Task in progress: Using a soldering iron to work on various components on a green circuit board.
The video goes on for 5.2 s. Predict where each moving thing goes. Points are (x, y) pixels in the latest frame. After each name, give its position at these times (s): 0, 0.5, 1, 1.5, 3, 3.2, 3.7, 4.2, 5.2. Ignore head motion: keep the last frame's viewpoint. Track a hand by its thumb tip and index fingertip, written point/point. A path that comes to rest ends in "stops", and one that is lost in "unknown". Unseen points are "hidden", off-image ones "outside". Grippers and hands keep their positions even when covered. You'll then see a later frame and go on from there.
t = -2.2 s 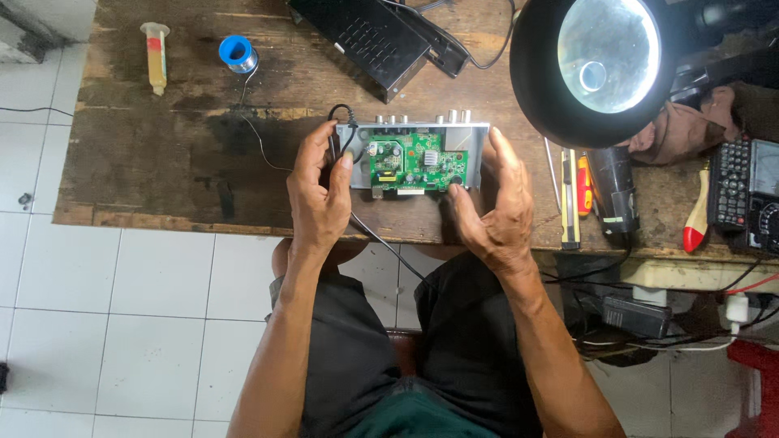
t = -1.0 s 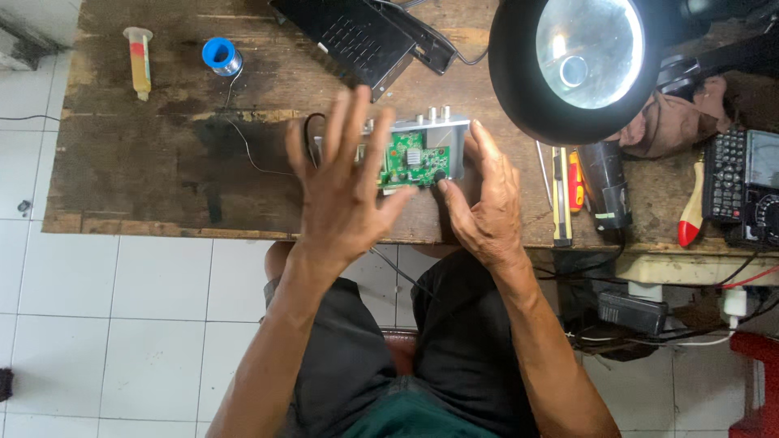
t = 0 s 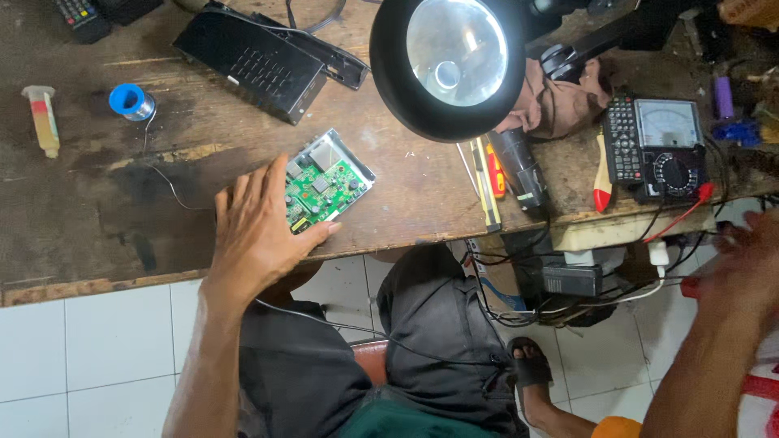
orange-handled soldering iron: hidden hidden hidden (438, 230) (435, 233) (438, 217) (435, 235) (400, 269) (385, 268)
left hand: (335, 228)/(287, 162) (335, 230)/(290, 166) (336, 230)/(296, 168) (334, 235)/(299, 168) (333, 236)/(302, 174) (334, 237)/(299, 171) (332, 235)/(298, 163) stops

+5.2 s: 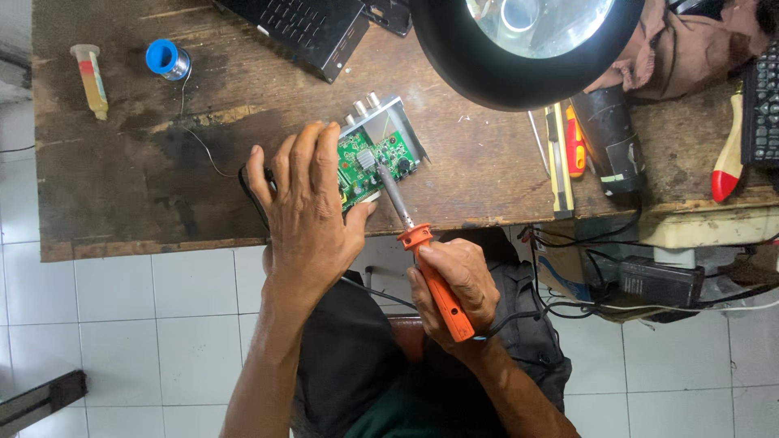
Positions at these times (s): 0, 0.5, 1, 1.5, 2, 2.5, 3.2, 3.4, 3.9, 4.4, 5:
green circuit board in metal chassis: (353, 165) (353, 167) (354, 168) (345, 160) (340, 162) (340, 162) (345, 157) (339, 155) (338, 154) (340, 151) (346, 151)
orange-handled soldering iron: (425, 253) (424, 254) (464, 256) (503, 206) (472, 158) (473, 156) (484, 149) stops
left hand: (373, 208)/(334, 130) (373, 209)/(334, 128) (373, 209)/(335, 132) (369, 205)/(320, 119) (266, 328)/(228, 308) (313, 298)/(287, 272) (343, 218)/(268, 140) (333, 211)/(260, 132) (339, 208)/(259, 134) (285, 157)/(262, 128) (287, 153)/(269, 132)
right hand: (413, 272)/(424, 253) (412, 273)/(423, 255) (457, 280)/(474, 254) (496, 228)/(512, 200) (452, 178)/(457, 160) (450, 178)/(457, 159) (457, 175)/(468, 151) (455, 176)/(468, 151) (452, 180)/(466, 153) (451, 178)/(467, 151) (456, 180)/(478, 149)

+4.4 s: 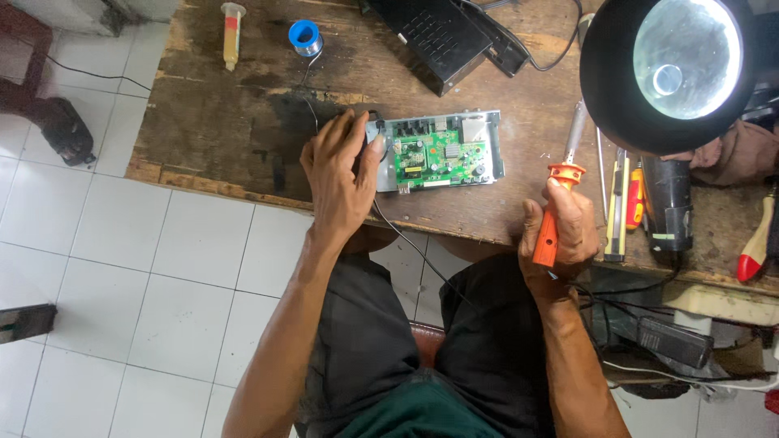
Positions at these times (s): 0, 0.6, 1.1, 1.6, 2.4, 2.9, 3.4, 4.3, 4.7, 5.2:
green circuit board in metal chassis: (432, 152) (435, 154) (436, 161) (427, 138) (428, 141) (424, 142) (429, 143) (430, 141) (431, 139) (442, 132)
orange-handled soldering iron: (562, 184) (566, 183) (580, 191) (603, 202) (551, 200) (549, 195) (539, 188) (536, 187) (551, 192) (551, 195)
left hand: (383, 145)/(366, 115) (383, 142)/(369, 120) (394, 144)/(353, 114) (366, 136)/(351, 115) (363, 134)/(349, 110) (358, 136)/(347, 112) (357, 136)/(347, 109) (359, 136)/(347, 108) (369, 131)/(348, 109) (256, 165)/(252, 114)
right hand: (528, 200)/(550, 180) (534, 201)/(561, 180) (561, 200)/(594, 188) (600, 221)/(619, 201) (558, 211)/(567, 198) (561, 198)/(562, 184) (552, 191)/(553, 179) (549, 191)/(550, 180) (566, 195)/(562, 184) (573, 200)/(566, 189)

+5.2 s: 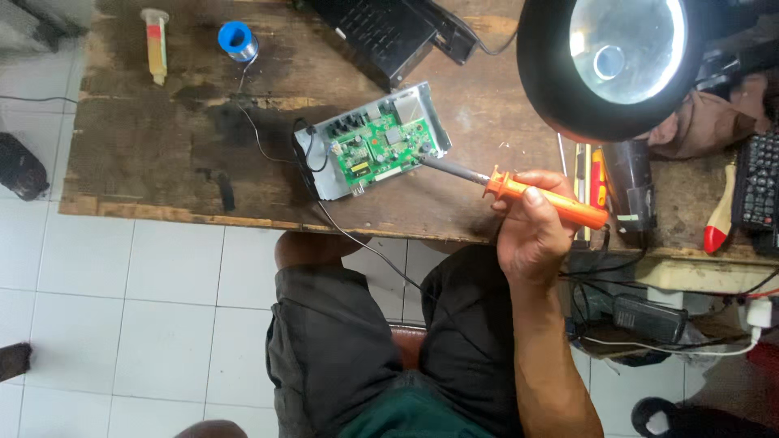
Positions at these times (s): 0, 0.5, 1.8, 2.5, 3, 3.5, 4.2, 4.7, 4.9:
green circuit board in metal chassis: (374, 142) (374, 142) (388, 151) stops
left hand: (150, 212)/(139, 152) (180, 198)/(174, 174) (323, 147)/(303, 125) (320, 155)/(295, 131) stops
right hand: (532, 192)/(524, 180) (529, 195)/(523, 180) (535, 195)/(533, 181) (532, 194)/(534, 180) (526, 197)/(528, 184) (524, 197)/(527, 186) (531, 200)/(531, 185) (522, 213)/(523, 196) (518, 213)/(519, 197)

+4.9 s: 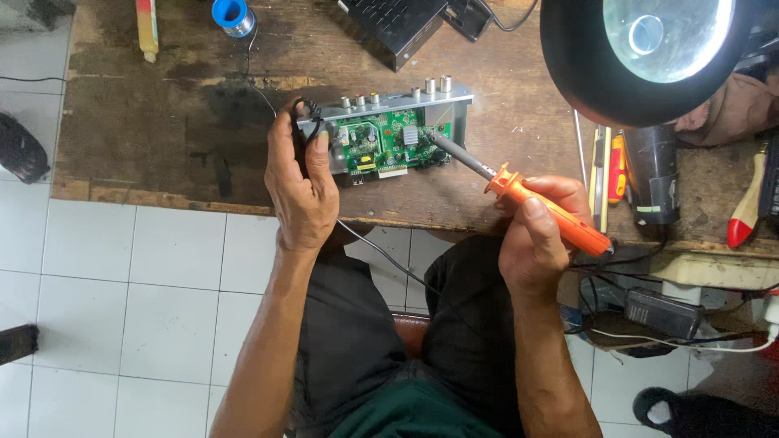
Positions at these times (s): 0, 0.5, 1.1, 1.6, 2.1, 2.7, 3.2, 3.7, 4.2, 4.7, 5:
orange-handled soldering iron: (515, 190) (511, 188) (508, 188) (509, 194) (509, 179) (506, 179) (503, 178) (502, 177) (505, 177) (515, 179) (517, 181)
right hand: (532, 203)/(533, 186) (526, 199)/(527, 180) (521, 198)/(523, 180) (520, 206)/(526, 189) (526, 188)/(526, 172) (521, 186)/(521, 169) (518, 186)/(520, 169) (517, 187)/(518, 169) (520, 185)/(523, 171) (538, 184)/(536, 170) (539, 186)/(537, 172)

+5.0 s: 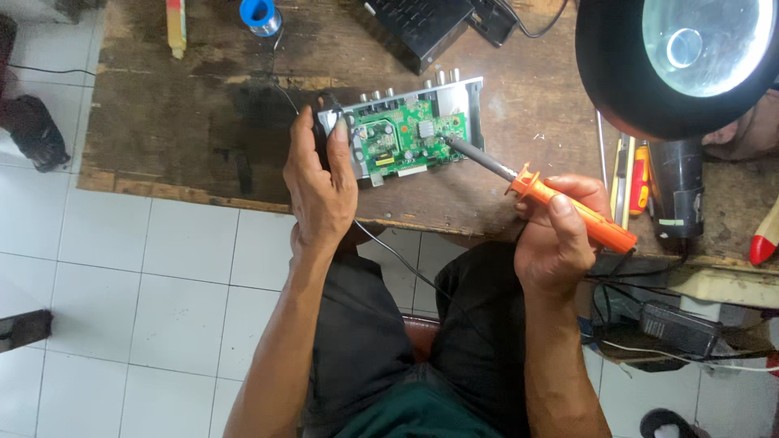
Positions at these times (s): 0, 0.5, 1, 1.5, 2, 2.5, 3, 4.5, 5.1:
right hand: (561, 197)/(559, 182) (556, 199)/(554, 183) (554, 206)/(550, 190) (553, 199)/(555, 183) (547, 198)/(549, 182) stops

